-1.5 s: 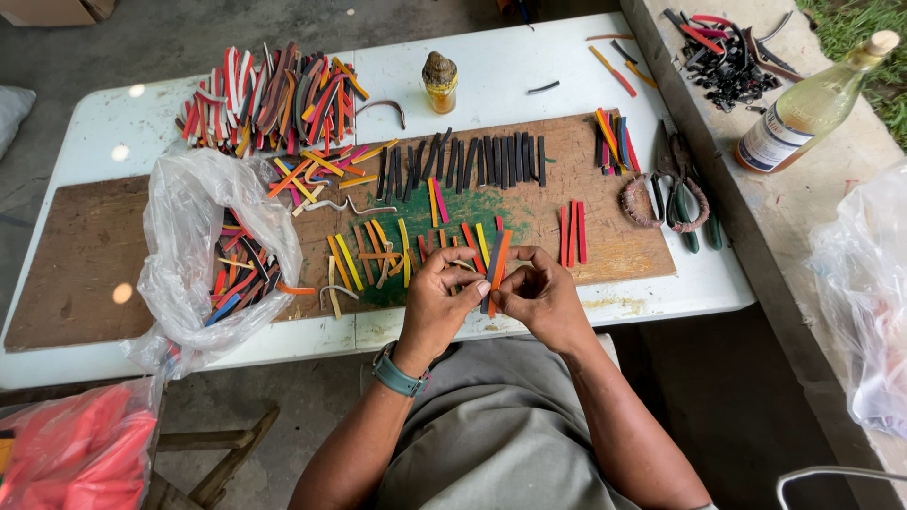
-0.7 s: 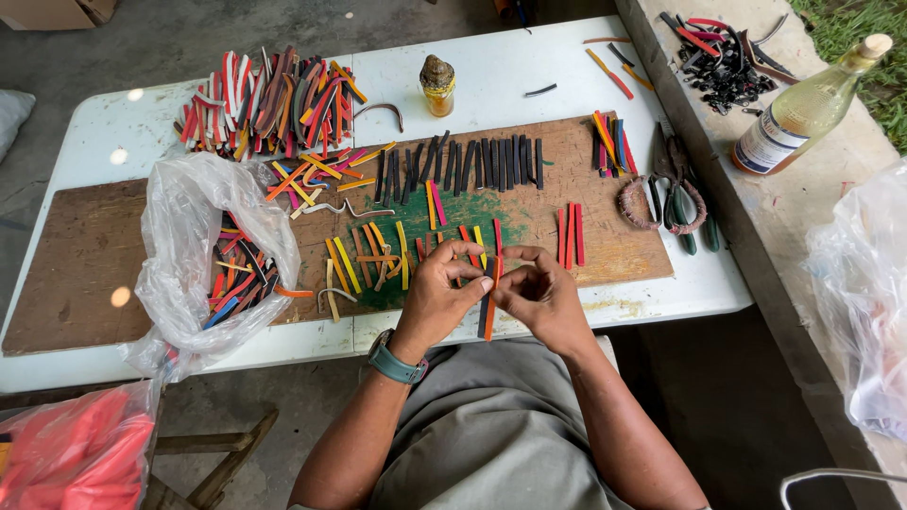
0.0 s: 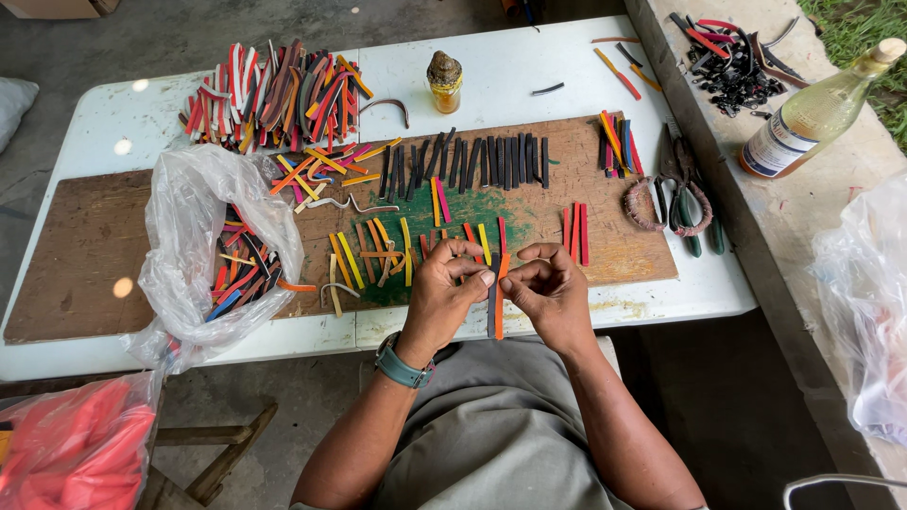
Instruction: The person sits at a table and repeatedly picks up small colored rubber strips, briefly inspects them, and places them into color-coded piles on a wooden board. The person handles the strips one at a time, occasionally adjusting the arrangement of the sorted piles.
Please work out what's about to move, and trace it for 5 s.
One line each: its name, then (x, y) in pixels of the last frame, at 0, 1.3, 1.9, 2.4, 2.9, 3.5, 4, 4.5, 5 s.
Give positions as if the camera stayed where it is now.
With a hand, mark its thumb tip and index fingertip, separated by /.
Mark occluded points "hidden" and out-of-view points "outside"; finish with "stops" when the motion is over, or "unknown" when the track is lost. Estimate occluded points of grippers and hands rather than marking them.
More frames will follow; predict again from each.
orange and black rubber strip pair: (497, 295) (497, 296) (528, 224) (620, 113) (621, 121) stops
yellow rubber strip: (483, 244) (483, 244) (483, 244) (483, 244) (483, 244) (483, 244) (483, 244) (497, 242) (507, 201)
black rubber strip: (544, 162) (544, 162) (544, 162) (544, 162) (538, 154) (538, 146) (489, 253) (457, 249) (459, 262)
left hand: (490, 274)/(480, 253) (491, 265)/(477, 244) (504, 259)/(496, 245) (446, 250)/(440, 241) (439, 257)/(432, 249) (444, 245)/(437, 236) (502, 261)/(493, 239) (458, 270)/(448, 249) (459, 275)/(460, 255)
right hand: (506, 283)/(522, 257) (501, 284)/(504, 277) (530, 248)/(532, 243) (634, 146)/(632, 143) (561, 152)/(532, 141) (570, 142)/(561, 143) (510, 247)/(502, 243) (500, 223)/(483, 213) (549, 198)/(536, 190)

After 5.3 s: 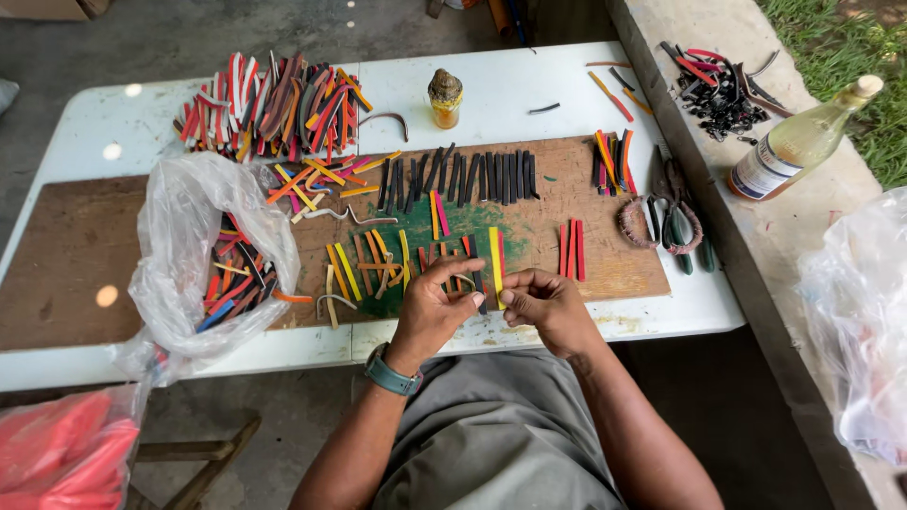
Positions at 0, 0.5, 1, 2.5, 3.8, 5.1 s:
yellow rubber strip: (496, 265) (499, 268) (500, 272) (500, 297) (495, 320) (512, 319)
black rubber strip: (475, 265) (481, 265) (485, 267) (494, 297) (489, 320) (505, 319)
left hand: (480, 296)/(482, 263) (488, 300)/(492, 256) (490, 302)/(494, 259) (491, 300)/(479, 261) (489, 300)/(479, 269) (503, 294)/(488, 272)
right hand: (509, 294)/(503, 285) (510, 302)/(504, 284) (509, 306)/(503, 290) (499, 309)/(503, 313) (502, 310)/(500, 304) (516, 286)/(518, 286)

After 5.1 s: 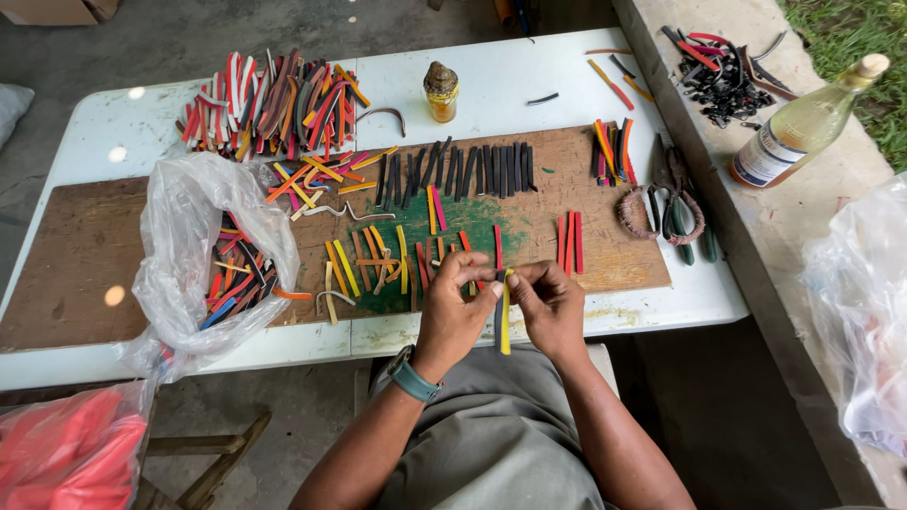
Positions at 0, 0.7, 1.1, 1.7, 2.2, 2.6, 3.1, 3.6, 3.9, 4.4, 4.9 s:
yellow rubber strip: (506, 312) (603, 138) (605, 140) stops
black rubber strip: (499, 312) (598, 150) stops
black rubber strip: (531, 169) (531, 169) (531, 169) (529, 183) (502, 248) (447, 264) (434, 282) (437, 285) (448, 290) (463, 242) (475, 256)
tan rubber strip: hidden hidden (466, 267) (466, 267) (466, 267) (466, 267) (466, 267) (457, 261) (477, 233) (484, 262) (490, 308)
left hand: (499, 287)/(484, 264) (497, 267)/(483, 245) (473, 268)/(469, 264) (488, 258)/(485, 255) (504, 257)/(507, 257) (447, 273)/(445, 268) (429, 289)/(421, 278) (431, 294)/(422, 282) (466, 290)/(465, 276) (482, 266)/(488, 253) (483, 287)/(484, 274)
right hand: (512, 278)/(515, 278) (615, 146)/(618, 143) (574, 148)/(580, 132) (554, 209)/(560, 201) (523, 286)/(527, 277) (544, 267)/(546, 260) (489, 261)/(486, 257) (474, 267)/(474, 262) (489, 240)/(497, 225) (506, 275)/(506, 259) (505, 331)/(496, 320)

